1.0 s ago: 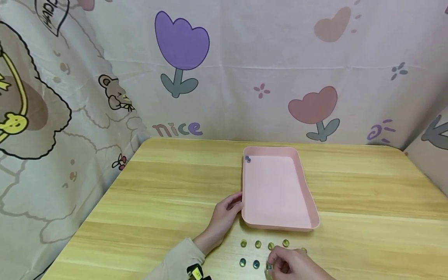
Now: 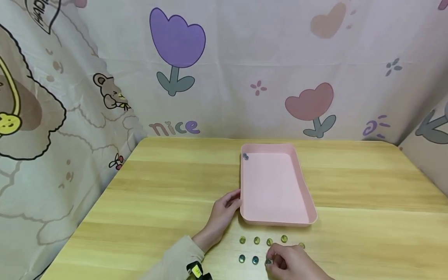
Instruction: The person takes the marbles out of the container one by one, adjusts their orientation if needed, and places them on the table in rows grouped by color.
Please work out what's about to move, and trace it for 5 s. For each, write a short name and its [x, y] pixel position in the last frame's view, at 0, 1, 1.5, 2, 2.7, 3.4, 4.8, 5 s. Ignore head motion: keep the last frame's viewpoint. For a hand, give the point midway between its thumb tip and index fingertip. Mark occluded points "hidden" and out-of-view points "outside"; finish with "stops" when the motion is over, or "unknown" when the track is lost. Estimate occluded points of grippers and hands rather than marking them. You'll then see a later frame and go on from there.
right hand: [264, 269] [264, 269] [264, 269] [265, 269] [271, 269] [274, 257] [280, 167] [277, 161]

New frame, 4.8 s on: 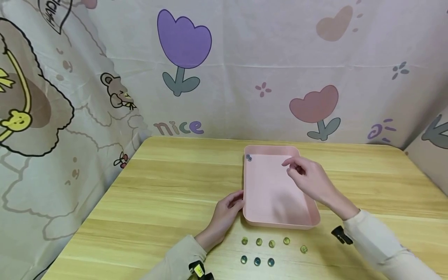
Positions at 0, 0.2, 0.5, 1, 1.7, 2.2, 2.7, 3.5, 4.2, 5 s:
blue-green glass marble: [248, 156] [248, 156] [248, 156] [248, 156] [248, 156] [248, 156] [248, 156] [247, 156] [247, 156] [253, 141]
right hand: [284, 168] [281, 162] [274, 159] [264, 151] [250, 145] [249, 149] [247, 155] [245, 161] [246, 153] [249, 142]

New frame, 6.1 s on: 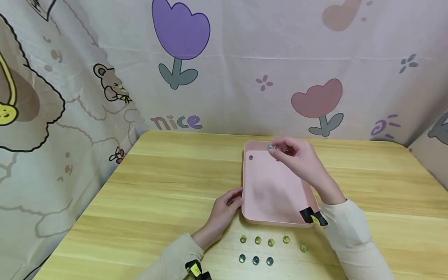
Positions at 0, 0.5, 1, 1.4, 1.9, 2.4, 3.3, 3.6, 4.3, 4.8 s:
blue-green glass marble: [270, 148] [271, 157] [284, 164] [290, 178] [297, 196] [293, 222] [289, 237] [289, 238] [288, 257] [287, 264]
right hand: [266, 151] [267, 160] [281, 171] [286, 183] [293, 201] [288, 227] [287, 242] [287, 245] [286, 264] [281, 269]

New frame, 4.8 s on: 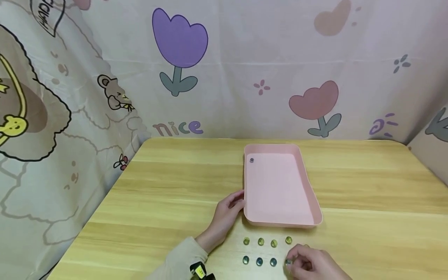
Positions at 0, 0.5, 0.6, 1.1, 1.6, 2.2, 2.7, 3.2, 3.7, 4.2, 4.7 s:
right hand: [284, 269] [283, 272] [283, 273] [284, 273] [284, 271] [287, 270] [290, 262] [296, 206] [283, 174] [285, 170] [276, 161]

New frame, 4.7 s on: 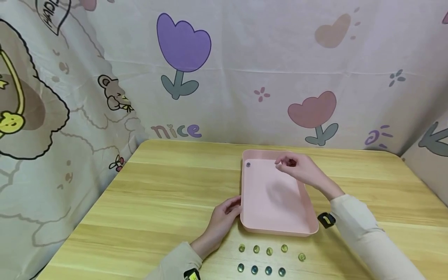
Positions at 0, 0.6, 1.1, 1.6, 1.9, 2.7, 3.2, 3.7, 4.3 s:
blue-green glass marble: [248, 165] [248, 165] [248, 165] [247, 164] [247, 165] [247, 163] [249, 161] [247, 158] [255, 147]
right hand: [274, 167] [256, 154] [245, 161] [245, 164] [244, 165] [244, 164] [246, 160] [245, 158] [252, 148]

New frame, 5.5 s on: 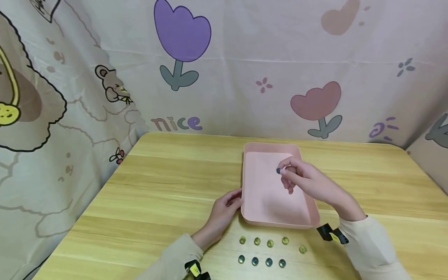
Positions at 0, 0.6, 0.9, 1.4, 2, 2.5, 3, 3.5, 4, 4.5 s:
blue-green glass marble: [279, 170] [285, 196] [284, 194] [294, 208] [310, 241] [310, 259] [307, 265] stops
right hand: [277, 175] [282, 199] [283, 199] [292, 213] [309, 244] [310, 265] [304, 270] stops

